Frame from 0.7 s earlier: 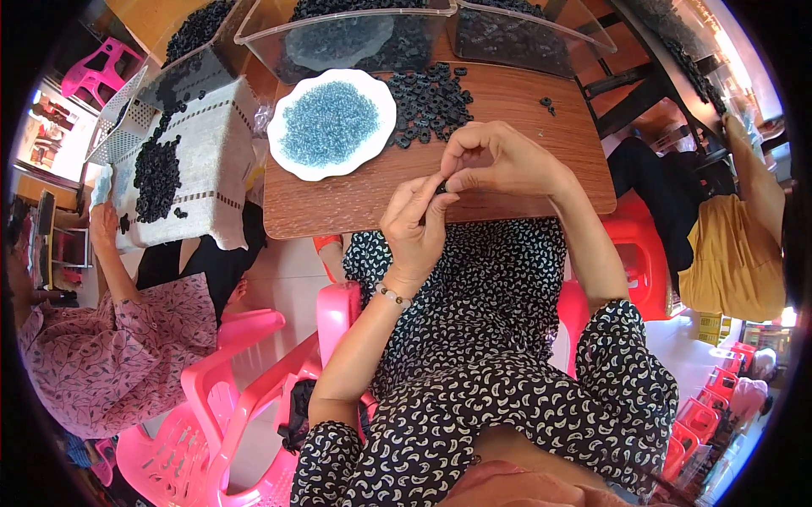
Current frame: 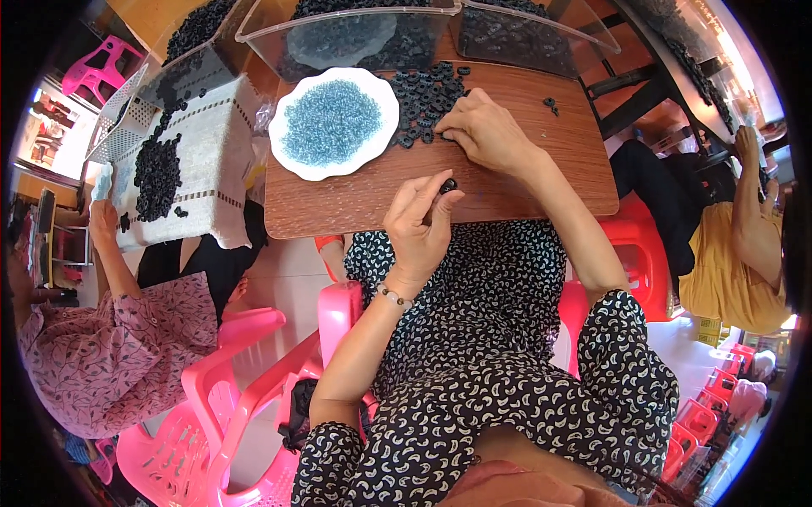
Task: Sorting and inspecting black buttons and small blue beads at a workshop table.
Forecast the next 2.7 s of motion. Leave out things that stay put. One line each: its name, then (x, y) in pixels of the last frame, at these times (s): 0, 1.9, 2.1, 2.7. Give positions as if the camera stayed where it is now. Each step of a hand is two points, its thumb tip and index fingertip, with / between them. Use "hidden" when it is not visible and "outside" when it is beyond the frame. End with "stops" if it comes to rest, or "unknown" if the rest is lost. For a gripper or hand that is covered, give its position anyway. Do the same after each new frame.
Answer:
black button: (448, 186) (455, 194) (458, 198) (467, 195)
black button: (440, 133) (460, 191) (463, 197) (477, 192)
left hand: (456, 192)/(448, 169) (453, 200)/(457, 180) (454, 203)/(459, 186) (468, 202)/(468, 182)
right hand: (452, 133)/(443, 130) (470, 190)/(468, 183) (471, 196)/(472, 193) (483, 184)/(465, 181)

